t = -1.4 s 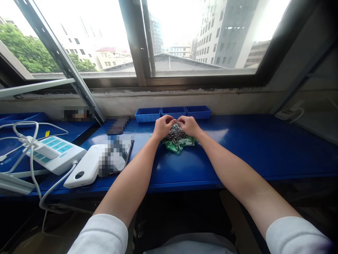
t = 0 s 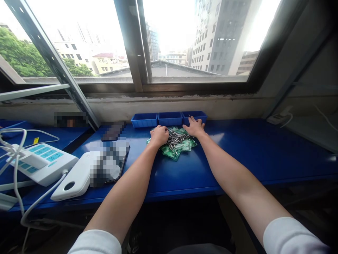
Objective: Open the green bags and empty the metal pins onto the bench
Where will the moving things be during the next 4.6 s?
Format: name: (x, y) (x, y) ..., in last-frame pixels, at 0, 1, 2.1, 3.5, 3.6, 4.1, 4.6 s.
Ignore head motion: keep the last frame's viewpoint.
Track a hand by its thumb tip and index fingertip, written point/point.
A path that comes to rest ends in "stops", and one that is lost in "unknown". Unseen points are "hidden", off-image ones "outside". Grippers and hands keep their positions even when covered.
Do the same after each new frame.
small metal pin: hidden hidden hidden (174, 124) (174, 124) (188, 115) hidden
left hand: (167, 131)/(169, 132) (169, 135)/(171, 135) (168, 134)/(172, 133) (171, 126)/(171, 130) (172, 125)/(171, 130) (171, 127)/(169, 129) (171, 130)/(170, 132)
right hand: (184, 125)/(189, 118) (172, 137)/(172, 137) (173, 134)/(174, 136) (175, 124)/(176, 125) (176, 123)/(176, 125) (186, 126)/(188, 116) (184, 127)/(189, 117)

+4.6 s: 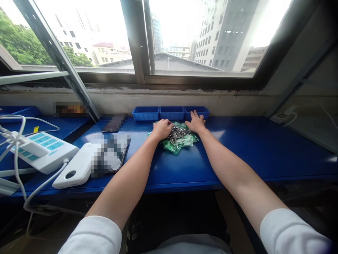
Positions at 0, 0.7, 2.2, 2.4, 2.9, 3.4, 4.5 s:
small metal pin: hidden hidden (184, 110) (192, 108) hidden hidden hidden
left hand: (173, 124)/(171, 126) (174, 131)/(173, 132) (169, 120)/(169, 117) (168, 119)/(170, 118) (169, 121)/(170, 120) (171, 127)/(171, 127) (175, 124)/(176, 121)
right hand: (186, 121)/(191, 112) (179, 129)/(178, 130) (185, 119)/(185, 112) (189, 121)/(191, 110) (189, 122)/(192, 110) (183, 121)/(182, 121) (174, 121)/(176, 122)

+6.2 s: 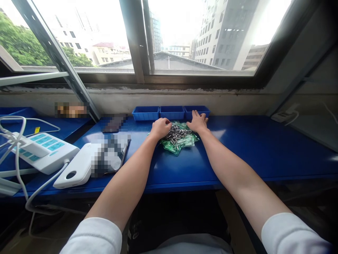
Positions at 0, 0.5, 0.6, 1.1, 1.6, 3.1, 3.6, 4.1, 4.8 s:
small metal pin: hidden hidden hidden hidden (172, 129) (182, 112) (193, 111) hidden hidden
left hand: (171, 124)/(170, 125) (172, 126)/(171, 126) (172, 126)/(171, 127) (173, 130)/(172, 130) (171, 129)/(173, 129) (170, 118)/(170, 120) (171, 123)/(170, 126) (173, 127)/(172, 128) (173, 129)/(173, 129)
right hand: (188, 122)/(193, 111) (187, 121)/(194, 111) (187, 121)/(194, 111) (174, 133)/(174, 131) (173, 131)/(174, 131) (182, 119)/(182, 114) (188, 123)/(192, 112) (188, 120)/(189, 112) (175, 130)/(174, 127)

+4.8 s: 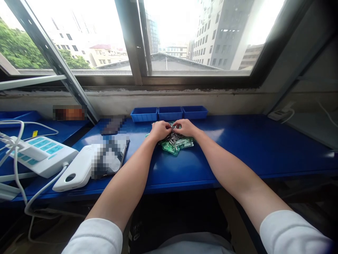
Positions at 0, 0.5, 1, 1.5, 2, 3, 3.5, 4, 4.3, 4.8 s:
left hand: (172, 129)/(172, 130) (172, 123)/(172, 123) (171, 120)/(171, 120) (171, 121)/(171, 121) (170, 120)/(169, 121) (168, 126)/(168, 126) (170, 129)/(170, 131) (169, 129)/(170, 130) stops
right hand: (174, 130)/(173, 128) (172, 128)/(172, 127) (174, 125)/(175, 124) (175, 121)/(175, 124) (178, 118)/(176, 117) (181, 119)/(185, 112) (170, 133)/(171, 133) stops

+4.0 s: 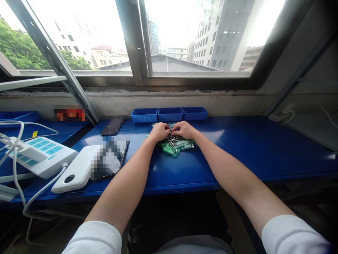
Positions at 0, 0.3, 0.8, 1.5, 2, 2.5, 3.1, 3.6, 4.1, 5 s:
small metal pin: hidden hidden (170, 129) (175, 122) (173, 121) (184, 114) (188, 111) hidden hidden hidden
left hand: (170, 130)/(171, 131) (169, 130)/(171, 131) (168, 129)/(170, 129) (173, 123)/(173, 122) (170, 123)/(172, 124) (168, 122)/(167, 120) (169, 126)/(168, 125) (169, 127)/(168, 126) (171, 131)/(170, 131) (172, 125)/(173, 125)
right hand: (172, 134)/(172, 133) (172, 134)/(171, 134) (171, 133)/(170, 133) (177, 116)/(179, 126) (175, 119)/(175, 122) (185, 119)/(184, 115) (185, 123)/(188, 114) (184, 123)/(189, 113) (173, 132)/(173, 132) (173, 121)/(174, 123)

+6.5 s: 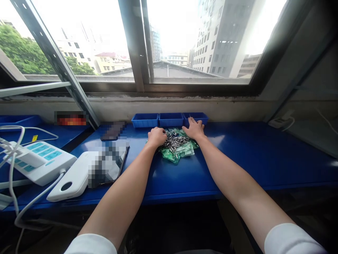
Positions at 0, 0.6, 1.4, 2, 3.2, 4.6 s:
small metal pin: hidden hidden hidden (175, 128) (193, 117) hidden
left hand: (165, 134)/(165, 133) (170, 136)/(168, 137) (169, 136)/(168, 138) (172, 131)/(174, 132) (167, 131)/(168, 132) (171, 136)/(171, 138)
right hand: (183, 126)/(189, 118) (187, 124)/(193, 118) (174, 136)/(176, 138) (175, 124)/(180, 135) (185, 128)/(190, 118) (173, 138)/(175, 137)

